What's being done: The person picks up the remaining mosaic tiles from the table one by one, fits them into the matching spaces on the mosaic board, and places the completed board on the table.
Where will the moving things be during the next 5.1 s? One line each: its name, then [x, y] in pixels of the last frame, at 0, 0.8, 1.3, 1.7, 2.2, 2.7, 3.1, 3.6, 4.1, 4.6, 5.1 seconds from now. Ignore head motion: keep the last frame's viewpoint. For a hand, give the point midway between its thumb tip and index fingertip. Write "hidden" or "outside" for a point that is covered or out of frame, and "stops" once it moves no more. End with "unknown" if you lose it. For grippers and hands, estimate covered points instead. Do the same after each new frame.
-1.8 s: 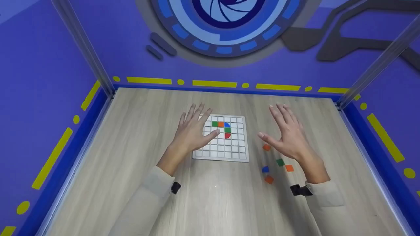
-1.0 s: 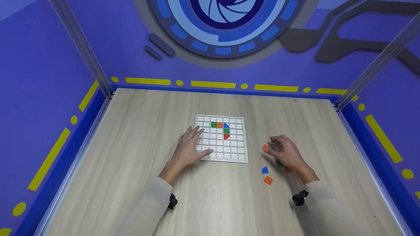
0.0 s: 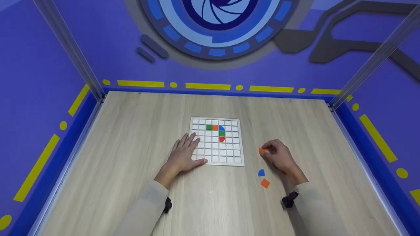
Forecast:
orange square tile: [262, 151] [262, 150] [262, 151] [262, 151] [262, 150] [254, 148] [232, 140] [219, 137] [216, 138] stops
right hand: [264, 153] [265, 152] [264, 152] [264, 153] [263, 152] [258, 148] [236, 141] [224, 138] [221, 137] stops

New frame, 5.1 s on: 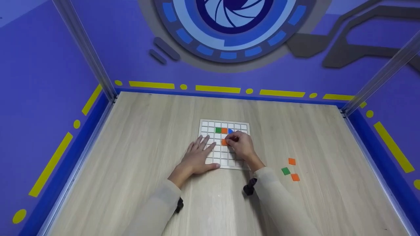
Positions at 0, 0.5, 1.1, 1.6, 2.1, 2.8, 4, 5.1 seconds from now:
right hand: [228, 142] [228, 143] [228, 144] [228, 144] [235, 140] [272, 144] [273, 180] [273, 179]

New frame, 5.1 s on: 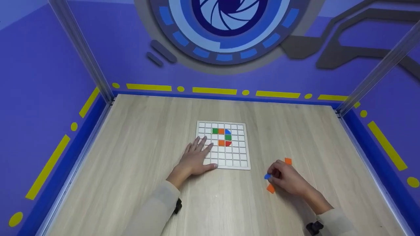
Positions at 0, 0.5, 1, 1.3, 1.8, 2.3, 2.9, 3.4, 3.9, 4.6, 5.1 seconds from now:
blue quarter-circle tile: [267, 176] [268, 176] [268, 176] [267, 174] [250, 159] [229, 145] [217, 142] stops
right hand: [270, 179] [271, 178] [271, 178] [269, 177] [253, 162] [234, 146] [221, 142] [219, 142] [218, 143] [221, 142] [258, 147]

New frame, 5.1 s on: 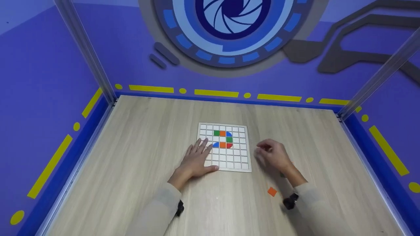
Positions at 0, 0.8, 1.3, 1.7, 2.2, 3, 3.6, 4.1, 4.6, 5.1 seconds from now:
orange square tile: [289, 164] [289, 164] [289, 164] [290, 164] [291, 164] [291, 163] [290, 162] [271, 151] [233, 148] [217, 148]
right hand: [259, 150] [292, 163] [293, 165] [294, 167] [295, 166] [296, 164] [296, 163] [276, 152] [238, 149] [222, 149]

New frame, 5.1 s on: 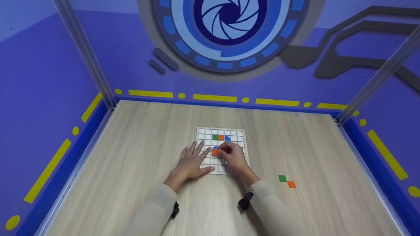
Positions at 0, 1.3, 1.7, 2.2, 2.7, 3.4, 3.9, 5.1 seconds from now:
right hand: [220, 153] [218, 155] [218, 156] [218, 156] [226, 156] [279, 166] [285, 176] [285, 180]

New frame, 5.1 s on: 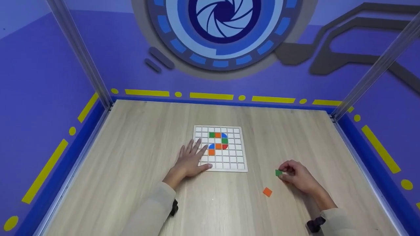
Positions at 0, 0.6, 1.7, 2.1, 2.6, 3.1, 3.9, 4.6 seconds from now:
green square tile: [279, 173] [278, 172] [280, 170] [278, 170] [249, 159] [216, 156] [211, 158] [210, 159]
right hand: [281, 176] [281, 173] [282, 172] [281, 171] [254, 160] [221, 157] [215, 159] [215, 161]

